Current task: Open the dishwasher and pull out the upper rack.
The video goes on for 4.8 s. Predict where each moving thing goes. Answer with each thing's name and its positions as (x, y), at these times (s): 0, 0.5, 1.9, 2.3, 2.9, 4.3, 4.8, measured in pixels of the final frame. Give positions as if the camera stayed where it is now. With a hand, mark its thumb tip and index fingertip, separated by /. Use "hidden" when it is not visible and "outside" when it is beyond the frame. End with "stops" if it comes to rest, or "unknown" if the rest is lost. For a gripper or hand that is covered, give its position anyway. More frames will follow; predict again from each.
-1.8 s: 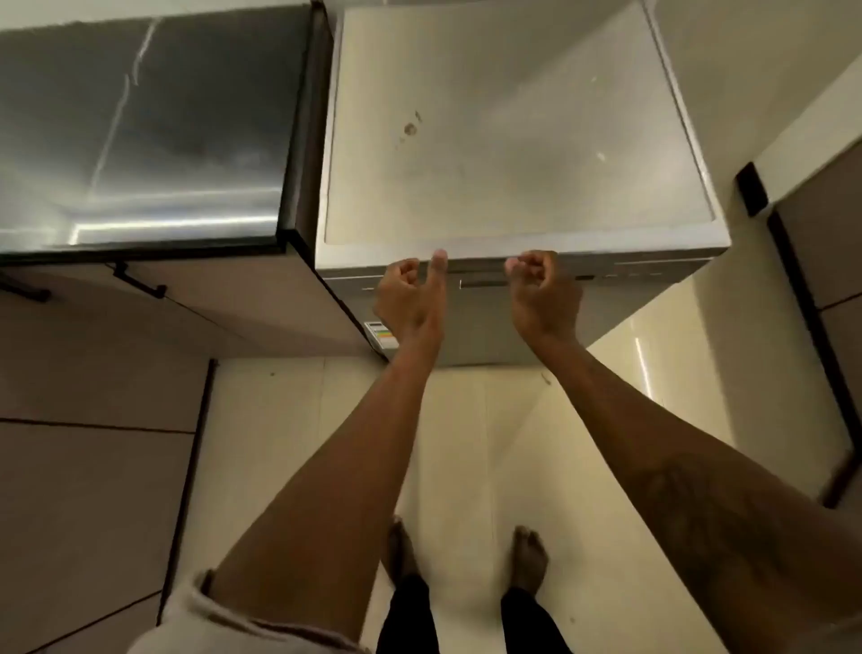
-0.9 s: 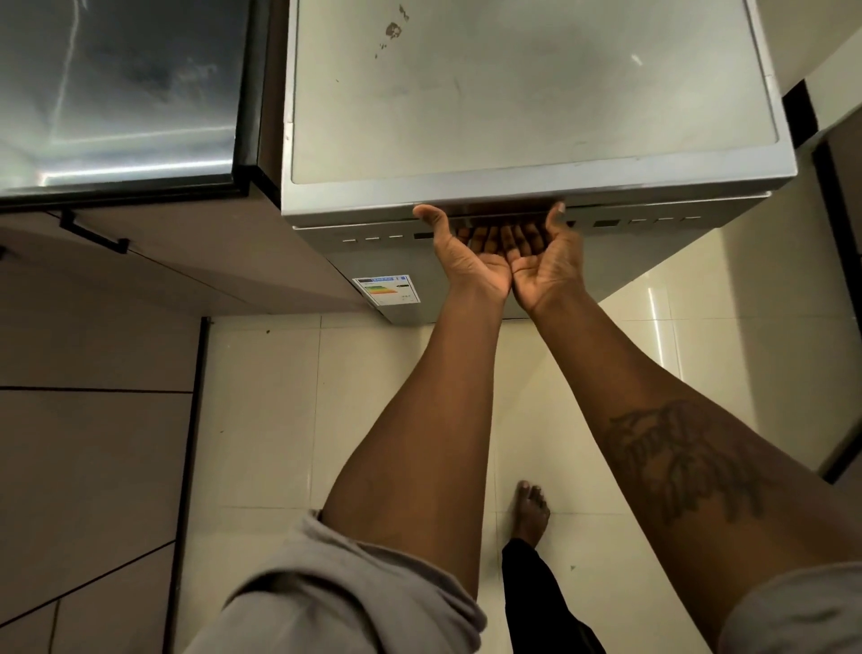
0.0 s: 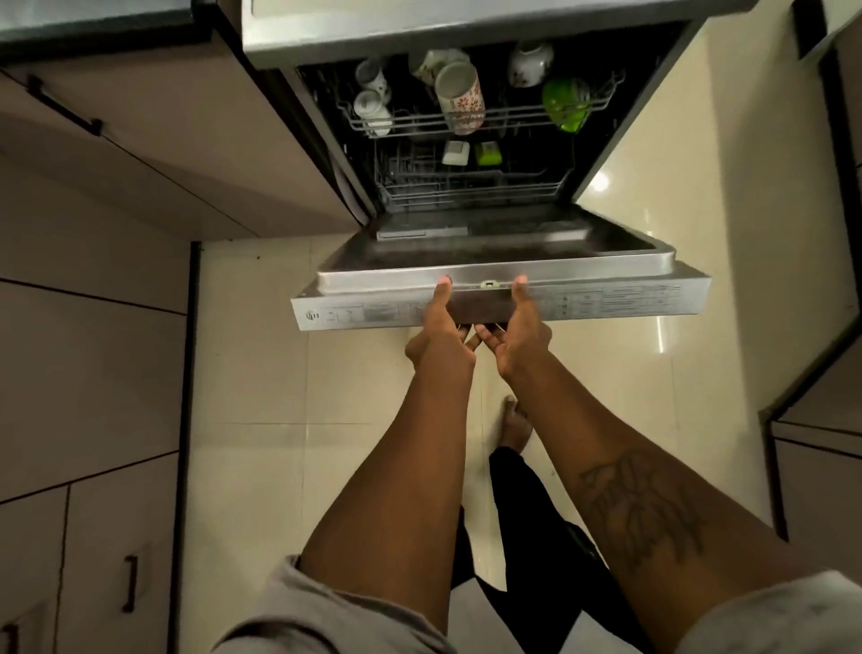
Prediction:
silver dishwasher door: (496, 259) (479, 324) hidden hidden (480, 332) stops
upper wire dish rack: (482, 97) (482, 97) (482, 97) (482, 97) (482, 97) (484, 115) (484, 152)
left hand: (459, 279)/(439, 324) (432, 420)/(453, 426) unknown
right hand: (514, 278)/(514, 309) (500, 419)/(494, 430) unknown

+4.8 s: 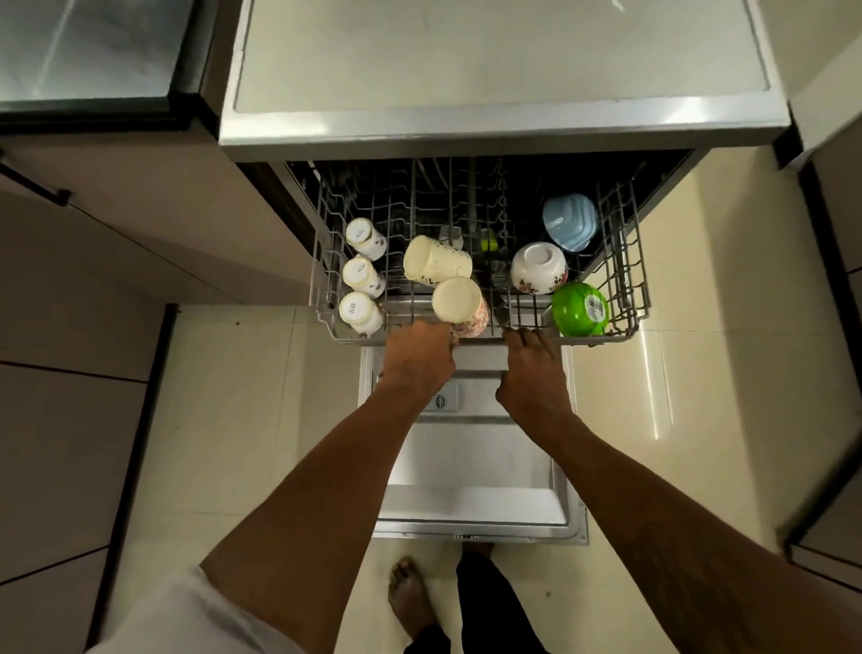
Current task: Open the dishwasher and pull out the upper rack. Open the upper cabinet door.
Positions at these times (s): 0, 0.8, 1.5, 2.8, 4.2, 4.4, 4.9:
upper wire dish rack: (482, 253) (484, 294) (486, 293) (475, 283) stops
left hand: (449, 341)/(437, 345) (455, 424)/(445, 418) (433, 442)/(424, 425) unknown
right hand: (506, 386)/(510, 336) (511, 469)/(517, 418) (506, 460)/(499, 411) unknown

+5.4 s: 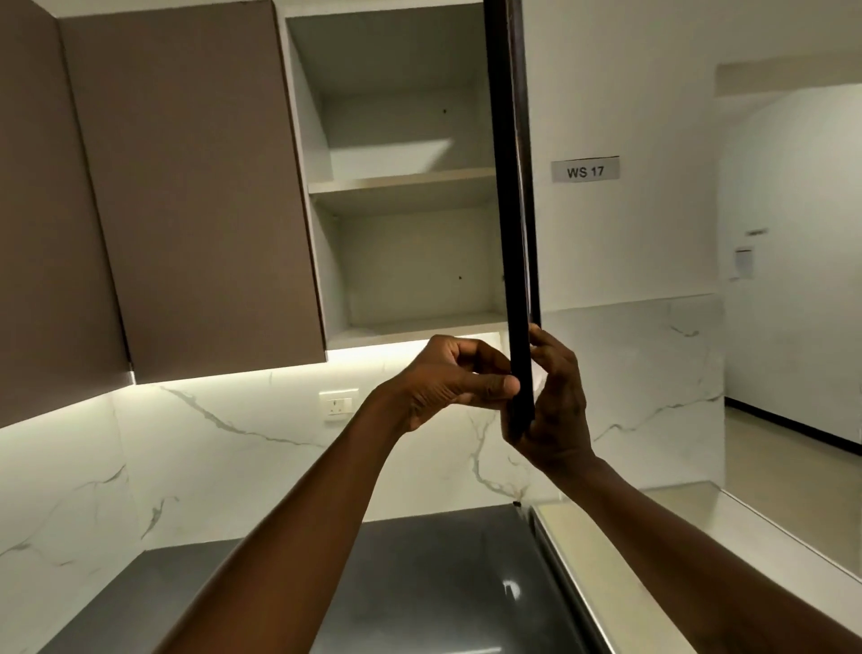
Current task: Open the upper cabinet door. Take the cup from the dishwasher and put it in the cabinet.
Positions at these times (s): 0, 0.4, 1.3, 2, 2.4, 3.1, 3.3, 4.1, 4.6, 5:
brown cabinet door with drawing: (515, 209) (610, 171) (652, 287) stops
red floral cup: outside outside outside outside outside outside outside outside outside (355, 552)
cream patterned mug: outside outside outside outside outside outside outside outside outside (416, 506)
left hand: (510, 386)/(509, 374) (689, 370)/(651, 360) (763, 434)/(721, 414) outside/(839, 648) outside outside outside outside outside (393, 575)/(341, 505)
right hand: (498, 387)/(529, 341) (623, 395)/(660, 347) (755, 436)/(754, 426) outside outside outside outside outside outside (408, 554)/(404, 478)

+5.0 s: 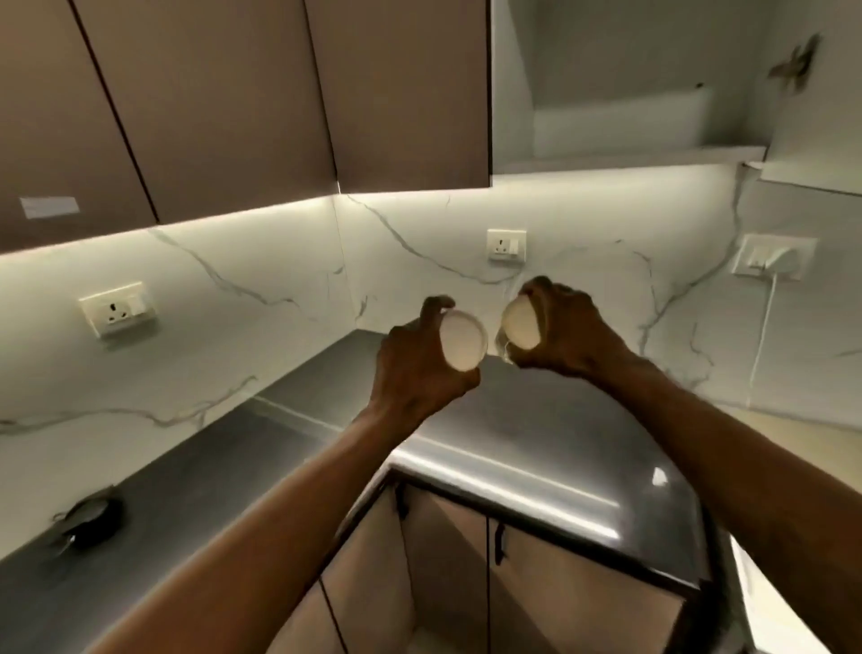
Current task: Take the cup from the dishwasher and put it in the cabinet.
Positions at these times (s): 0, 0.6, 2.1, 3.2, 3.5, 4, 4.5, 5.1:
red floral cup: (459, 341) (519, 122) (532, 129) stops
cream patterned mug: (525, 324) (552, 93) (548, 124) (512, 133) stops
left hand: (483, 366)/(450, 297) (534, 146)/(510, 93) (542, 125)/(518, 105) (611, 342)/(586, 292) (735, 457)/(679, 388) outside outside outside
right hand: (508, 360)/(523, 299) (532, 124)/(550, 67) (550, 139)/(562, 105) (636, 356)/(642, 302) (769, 467)/(760, 398) outside outside outside

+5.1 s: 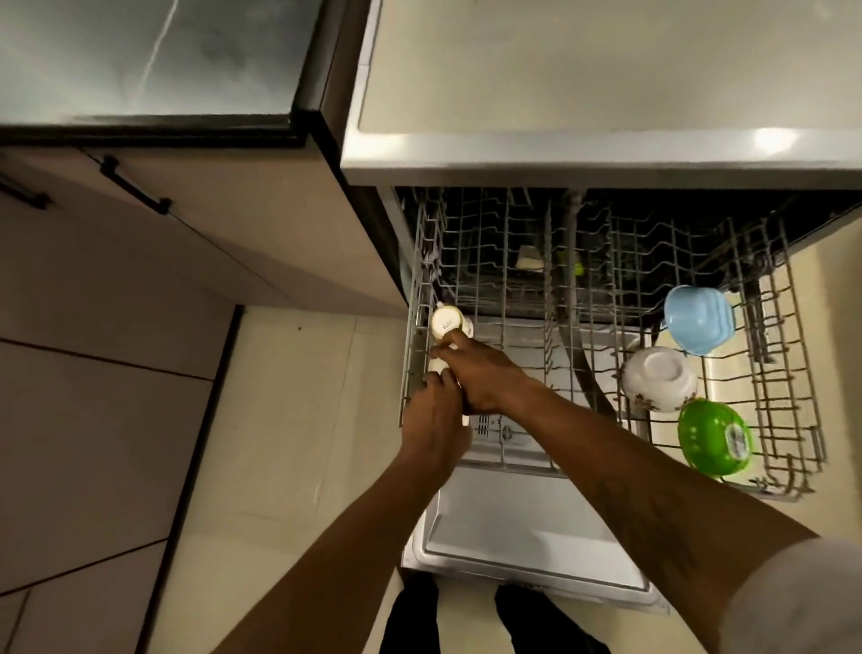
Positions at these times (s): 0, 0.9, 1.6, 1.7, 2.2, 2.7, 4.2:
small white cup: (451, 411) (380, 385) outside outside outside hidden hidden
small white cup: (442, 364) (448, 360) outside outside outside hidden hidden
left hand: (462, 426)/(448, 382) (392, 398)/(373, 386) outside outside unknown
right hand: (454, 402)/(435, 356) (450, 402)/(442, 334) outside outside unknown

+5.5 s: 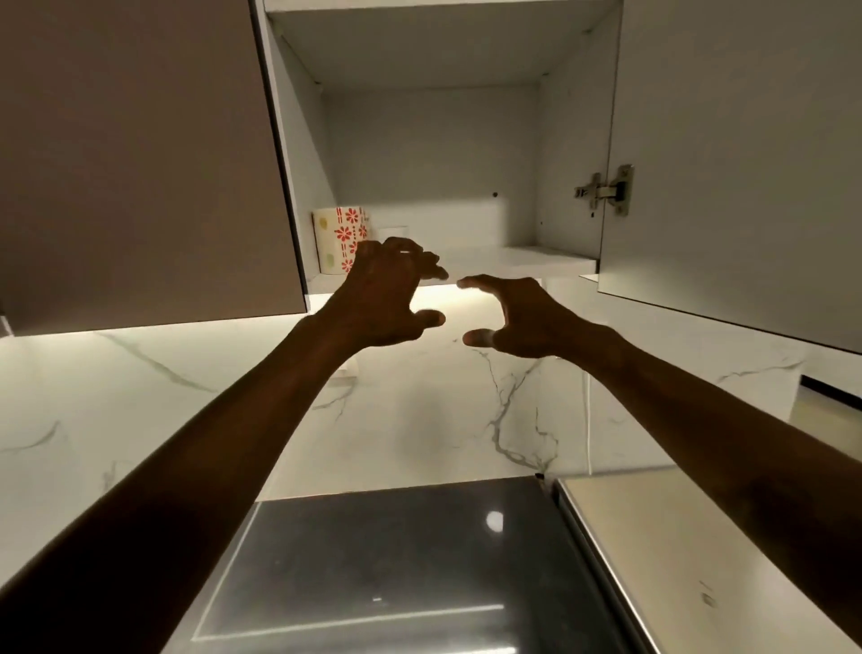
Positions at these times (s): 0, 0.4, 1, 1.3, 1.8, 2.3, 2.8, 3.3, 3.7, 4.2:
left hand: (444, 315)/(444, 268) (508, 440)/(490, 375) outside outside outside outside outside outside outside outside
right hand: (466, 340)/(463, 285) (533, 447)/(517, 379) outside outside outside outside outside outside outside outside

